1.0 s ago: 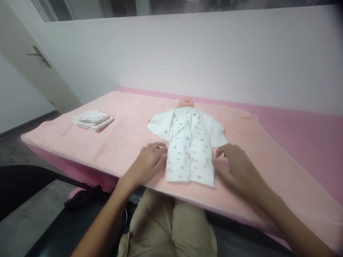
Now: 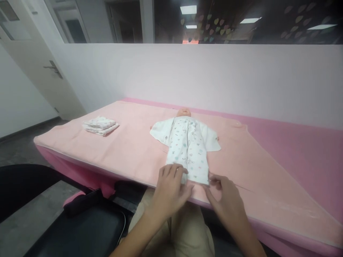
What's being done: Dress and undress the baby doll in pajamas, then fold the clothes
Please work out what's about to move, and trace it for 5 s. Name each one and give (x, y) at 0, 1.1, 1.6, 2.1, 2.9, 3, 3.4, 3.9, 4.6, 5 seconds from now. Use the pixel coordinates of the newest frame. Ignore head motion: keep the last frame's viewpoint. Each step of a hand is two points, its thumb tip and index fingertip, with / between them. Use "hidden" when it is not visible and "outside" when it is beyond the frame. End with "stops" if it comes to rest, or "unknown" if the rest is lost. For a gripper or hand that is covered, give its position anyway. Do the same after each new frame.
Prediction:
left hand: (189, 185)/(188, 177) (185, 210)/(192, 192) (157, 132)/(151, 134) (165, 118)/(163, 122) (166, 142)/(167, 138) (163, 143)/(166, 139) (163, 146)/(167, 141) (163, 143)/(166, 141) (189, 123)/(184, 125) (191, 122)/(186, 126)
right hand: (206, 186)/(211, 180) (207, 209)/(201, 191) (220, 147)/(224, 150) (211, 127)/(210, 129) (174, 120)/(178, 119) (174, 120)/(178, 120) (191, 119)/(197, 119) (193, 137)/(195, 138) (186, 125)/(194, 128) (188, 121)/(193, 125)

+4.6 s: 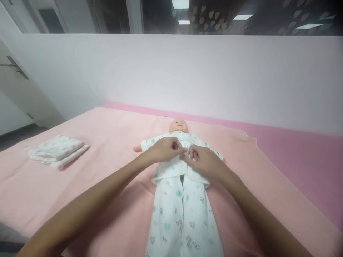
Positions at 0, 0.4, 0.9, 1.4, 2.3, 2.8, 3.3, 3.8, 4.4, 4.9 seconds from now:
left hand: (188, 152)/(180, 153) (191, 153)/(183, 154) (189, 151)/(185, 154) (188, 152)/(184, 155) (188, 154)/(183, 156) (189, 154)/(184, 157) (185, 153)/(183, 153) (185, 141)/(180, 144) stops
right hand: (183, 155)/(196, 160) (187, 150)/(195, 155) (190, 150)/(192, 155) (189, 153)/(189, 153) (185, 157)/(190, 153) (184, 156)/(190, 152) (185, 155)/(189, 152) (187, 142)/(187, 141) (186, 142)/(188, 137) (184, 142)/(186, 140)

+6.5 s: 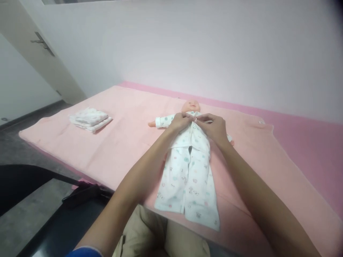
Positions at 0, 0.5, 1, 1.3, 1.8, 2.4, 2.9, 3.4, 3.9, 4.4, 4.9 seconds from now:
right hand: (196, 121)/(196, 119) (195, 121)/(196, 120) (196, 120)/(197, 119) (195, 120)/(196, 119) (197, 115)/(197, 113) (196, 113)/(198, 113) stops

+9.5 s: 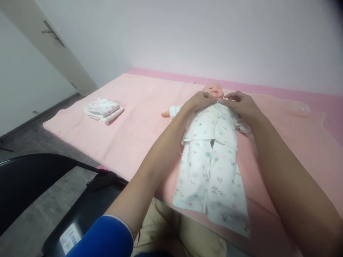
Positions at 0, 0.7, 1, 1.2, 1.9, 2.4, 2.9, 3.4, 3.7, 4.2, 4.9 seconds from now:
white patterned baby pajama shirt: (213, 124) (212, 123) (212, 124) (212, 123) (212, 121) (214, 120) (217, 119) (215, 126) (216, 128) (216, 132) (216, 132)
white patterned baby pajama pants: (211, 176) (211, 176) (211, 176) (211, 176) (211, 176) (211, 176) (211, 176) (211, 176) (211, 176) (211, 179) (210, 184)
left hand: (218, 101)/(215, 103) (218, 103)/(213, 104) (218, 102)/(215, 102) (218, 102)/(214, 101) (218, 97)/(211, 102) (211, 110)/(207, 105) (205, 138)/(207, 132) (182, 141)/(182, 136) (182, 142)/(180, 140) (187, 205)/(181, 192) (179, 220)/(181, 219)
right hand: (218, 102)/(224, 99) (215, 103)/(219, 103) (215, 102)/(219, 103) (214, 102)/(219, 103) (218, 100)/(218, 103) (221, 126)/(224, 119) (222, 137)/(218, 134) (241, 154)/(242, 150) (242, 157)/(251, 167) (206, 223)/(208, 217) (221, 229)/(223, 230)

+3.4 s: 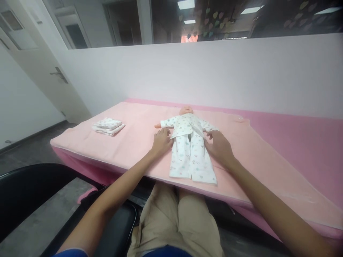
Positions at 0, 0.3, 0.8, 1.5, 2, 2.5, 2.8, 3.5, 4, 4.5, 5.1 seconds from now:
left hand: (171, 139)/(170, 136) (171, 140)/(169, 139) (178, 171)/(174, 165) (174, 180)/(175, 178) (204, 183)/(201, 175) (194, 181)/(195, 178) (184, 184)/(188, 177) (177, 195)/(181, 179) (176, 195)/(179, 181) (179, 139)/(179, 138) (191, 122)/(188, 127)
right hand: (206, 140)/(206, 138) (208, 143)/(213, 147) (190, 178)/(191, 175) (200, 181)/(200, 179) (215, 184)/(215, 179) (218, 184)/(218, 178) (211, 185)/(208, 173) (202, 194)/(197, 178) (192, 195)/(183, 182) (203, 134)/(202, 132) (190, 125)/(193, 128)

